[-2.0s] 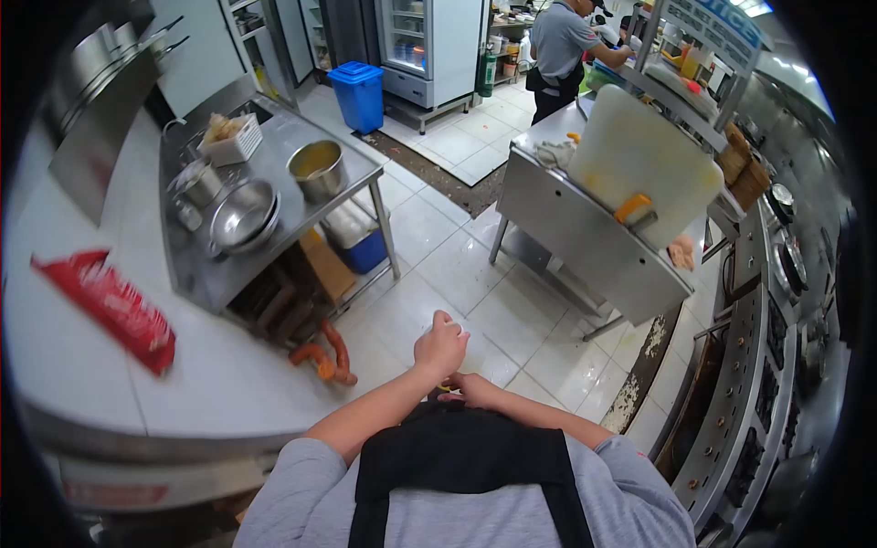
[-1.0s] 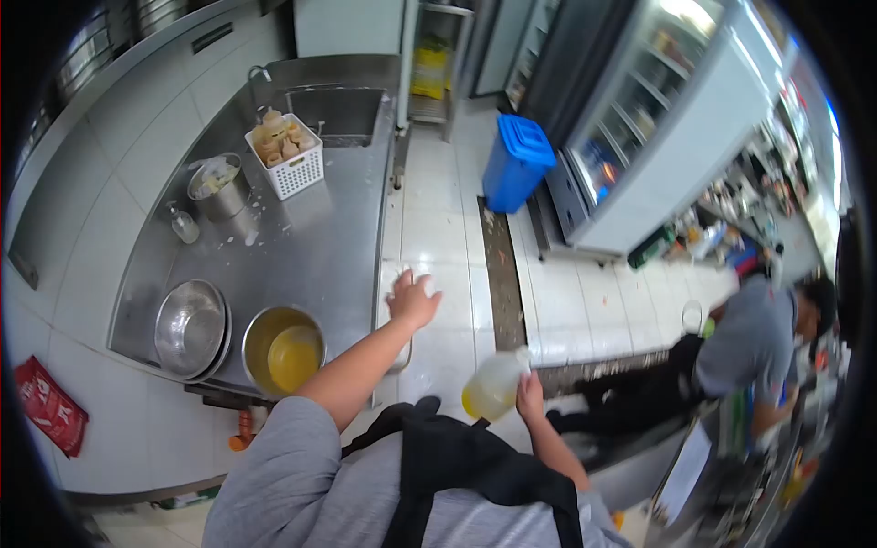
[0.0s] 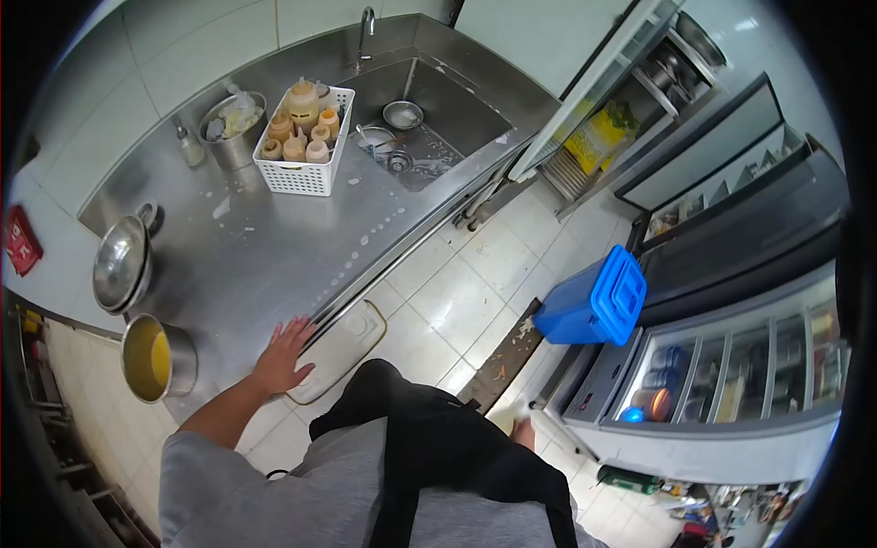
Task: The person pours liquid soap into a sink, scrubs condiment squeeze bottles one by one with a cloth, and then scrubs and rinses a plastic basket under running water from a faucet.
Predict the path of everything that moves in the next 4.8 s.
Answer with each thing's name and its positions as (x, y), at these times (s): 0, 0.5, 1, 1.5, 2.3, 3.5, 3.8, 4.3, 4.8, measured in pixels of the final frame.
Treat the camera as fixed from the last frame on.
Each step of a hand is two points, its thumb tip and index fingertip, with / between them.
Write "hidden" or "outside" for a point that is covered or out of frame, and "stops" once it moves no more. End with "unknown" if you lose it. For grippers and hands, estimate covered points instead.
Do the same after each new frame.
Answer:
translucent jug of yellow liquid soap: (451, 297) (533, 154) (458, 115) (444, 110) (451, 110) (402, 187) stops
left hand: (312, 367)/(313, 327) (362, 297)/(353, 260) (326, 282)/(296, 275) (525, 424)/(534, 446) (512, 384)/(509, 406) (380, 204)/(355, 206) stops
right hand: (515, 418)/(522, 418) (511, 119)/(523, 120) (419, 97)/(424, 93) (405, 107)/(405, 100) (413, 103)/(412, 98) (373, 77)/(372, 60) (385, 134)/(385, 130) (363, 136)/(361, 138) (373, 160)/(368, 161)

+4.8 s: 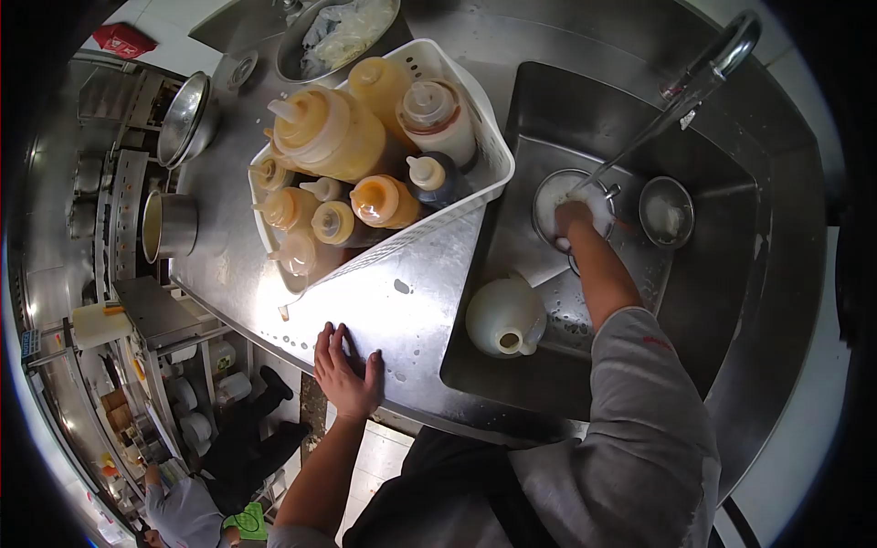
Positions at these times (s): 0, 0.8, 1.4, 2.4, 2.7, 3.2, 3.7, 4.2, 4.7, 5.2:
translucent jug of yellow liquid soap: (506, 318) (506, 318) (506, 318) (506, 318) (506, 318) (499, 322) (641, 380) (661, 369) (656, 344) (628, 347)
small steel pot for suds: (571, 210) (573, 214) (576, 219) (583, 239) (590, 287) (591, 298) (591, 298) (591, 300) (571, 289) (566, 284)
right hand: (565, 222)/(564, 213) (563, 210)/(563, 211) (613, 254)/(617, 255) (614, 258)/(617, 258) (616, 306)/(618, 300) (499, 362)/(512, 348) (643, 340)/(662, 342) (671, 344)/(682, 341) (588, 314)/(599, 308) (587, 313)/(602, 308)

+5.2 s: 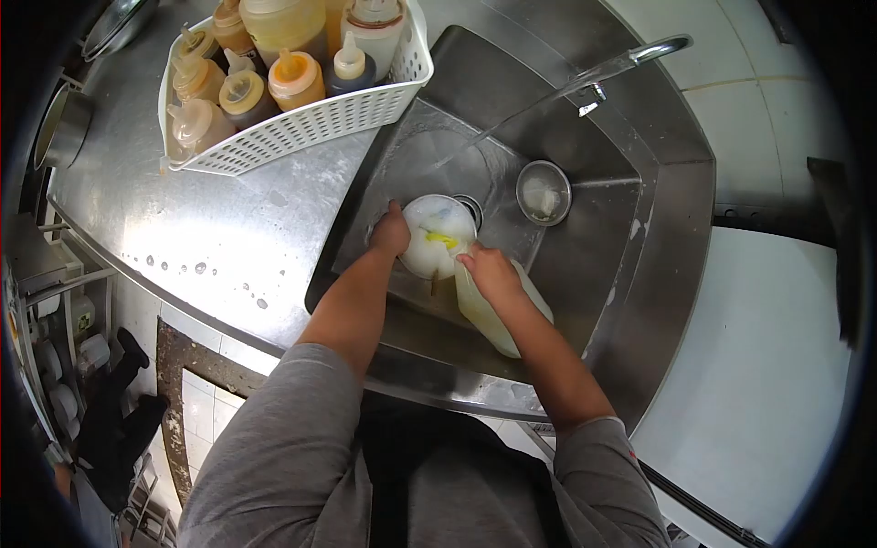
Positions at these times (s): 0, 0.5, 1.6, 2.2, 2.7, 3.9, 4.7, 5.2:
translucent jug of yellow liquid soap: (499, 301) (511, 296) (515, 318) stops
small steel pot for suds: (437, 237) (442, 170) (470, 153) (650, 155) (664, 164) stops
blue scrubbing cloth: hidden hidden hidden hidden hidden hidden (698, 157) (606, 248)
squeeze bottle of red sauce: (200, 127) (200, 127) (200, 127) (200, 127) (200, 127) (200, 127) (195, 128) (137, 140)
left hand: (398, 224)/(392, 207) (413, 181)/(404, 170) (439, 159)/(437, 141) (644, 146)/(648, 129) (660, 158)/(656, 142) (523, 202)/(524, 197) (203, 146)/(180, 124) (120, 135)/(104, 107)
right hand: (461, 258)/(476, 257) (547, 327)/(549, 316) (509, 178)/(512, 172) (682, 197)/(680, 192) (680, 196)/(682, 195) (667, 270)/(668, 255) (704, 165)/(715, 158) (623, 260)/(622, 242)

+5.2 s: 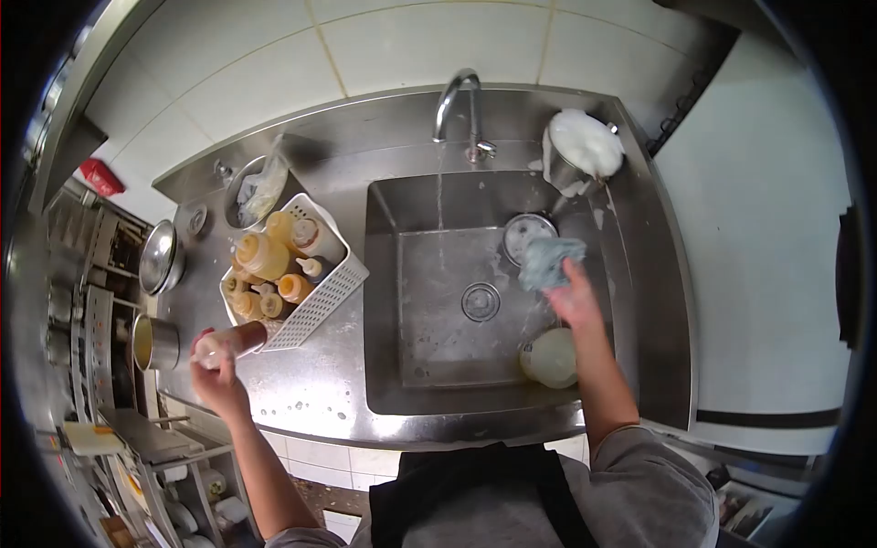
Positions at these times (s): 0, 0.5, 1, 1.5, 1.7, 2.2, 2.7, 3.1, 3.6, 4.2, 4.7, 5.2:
blue scrubbing cloth: (550, 262) (463, 280) (523, 271) (503, 292) (504, 302) (501, 273) (496, 256) (522, 309) (600, 311) (538, 290) (483, 271) (337, 324)
squeeze bottle of red sauce: (233, 342) (435, 262) (492, 282) (492, 273) (486, 277) (475, 267) (481, 297) (514, 275) (627, 198) stops
squeeze bottle of dark sauce: (273, 307) (273, 307) (273, 307) (273, 307) (273, 307) (273, 307) (273, 307) (273, 307) (273, 307) (273, 307) (269, 301) (335, 268)
left hand: (224, 342)/(210, 333) (424, 269)/(442, 235) (462, 234)/(496, 237) (448, 237)/(492, 249) (428, 221)/(499, 248) (460, 247)/(479, 241) (444, 246)/(481, 246) (542, 271)/(526, 257) (633, 212)/(622, 186) (277, 353)/(277, 351) (289, 314)/(271, 301) (303, 275)/(338, 254)
right hand: (563, 262)/(559, 247) (468, 275)/(489, 250) (505, 276)/(514, 248) (501, 293)/(496, 271) (516, 284)/(518, 265) (487, 286)/(508, 248) (492, 265)/(488, 247) (534, 288)/(512, 285) (618, 305)/(603, 296) (579, 144)/(581, 139) (496, 258)/(479, 253) (338, 342)/(321, 318)

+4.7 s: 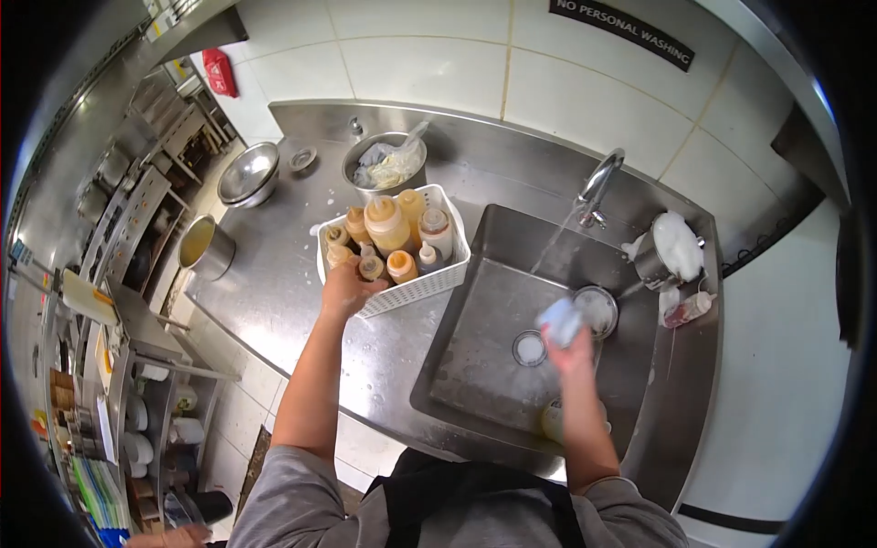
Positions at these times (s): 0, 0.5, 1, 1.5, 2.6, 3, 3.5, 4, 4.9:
blue scrubbing cloth: (560, 322) (494, 315) (609, 317) (584, 363) (669, 328) (653, 365) (669, 312) (676, 274) (535, 329)
squeeze bottle of dark sauce: (370, 266) (482, 266) (569, 326) (605, 325) (619, 324) (643, 319) (691, 329) stops
squeeze bottle of tan sauce: (340, 258) (340, 258) (340, 258) (340, 258) (340, 258) (340, 258) (340, 258) (340, 258) (335, 234)
left hand: (384, 286)/(369, 266) (457, 260)/(484, 256) (561, 284)/(583, 287) (608, 287)/(627, 310) (622, 293)/(639, 295) (666, 305)/(663, 302) (700, 342)/(704, 317) (558, 353)/(556, 350) (347, 246)/(332, 220)
right hand: (576, 315)/(563, 305) (480, 331)/(490, 305) (601, 323)/(609, 305) (607, 334)/(593, 317) (667, 322)/(675, 311) (642, 356)/(660, 347) (640, 352)/(637, 346) (670, 277)/(682, 264) (548, 326)/(550, 308)

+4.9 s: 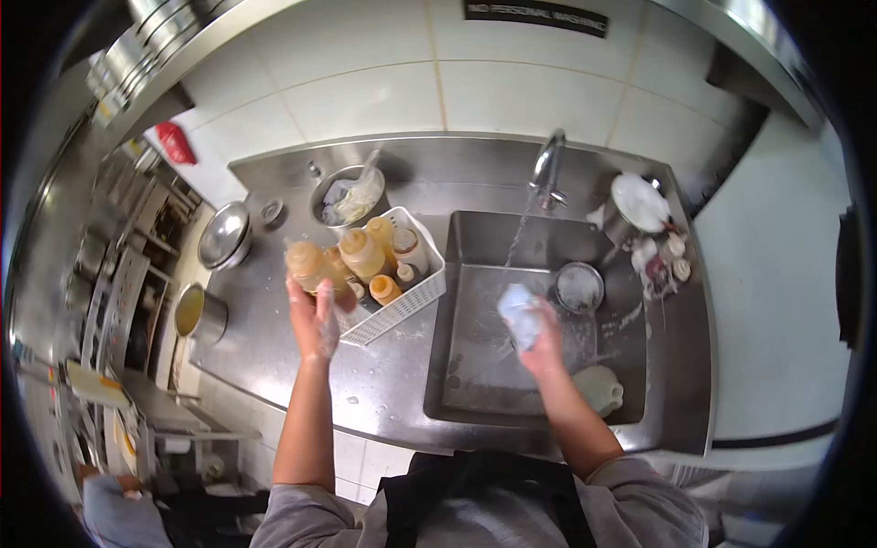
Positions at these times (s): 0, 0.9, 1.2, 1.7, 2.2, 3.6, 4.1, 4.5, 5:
blue scrubbing cloth: (519, 315) (581, 311) (579, 302) (605, 288) (597, 340) (640, 304) (636, 342) (644, 312) hidden
squeeze bottle of tan sauce: (317, 273) (543, 325) (556, 284) (577, 307) (590, 284) (583, 286) (666, 283) (673, 297) hidden
left hand: (330, 281)/(311, 261) (538, 287)/(565, 287) (541, 252)/(559, 261) (570, 262)/(598, 269) (572, 235)/(602, 269) (582, 253)/(607, 259) (684, 302)/(680, 280) (636, 317)/(628, 324) (343, 319)/(334, 308)
right hand: (530, 308)/(528, 292) (569, 308)/(578, 296) (583, 289)/(584, 274) (600, 281)/(605, 267) (591, 331)/(599, 315) (617, 307)/(654, 282) (649, 330)/(642, 322) (637, 308)/(648, 300) (641, 206)/(642, 201)

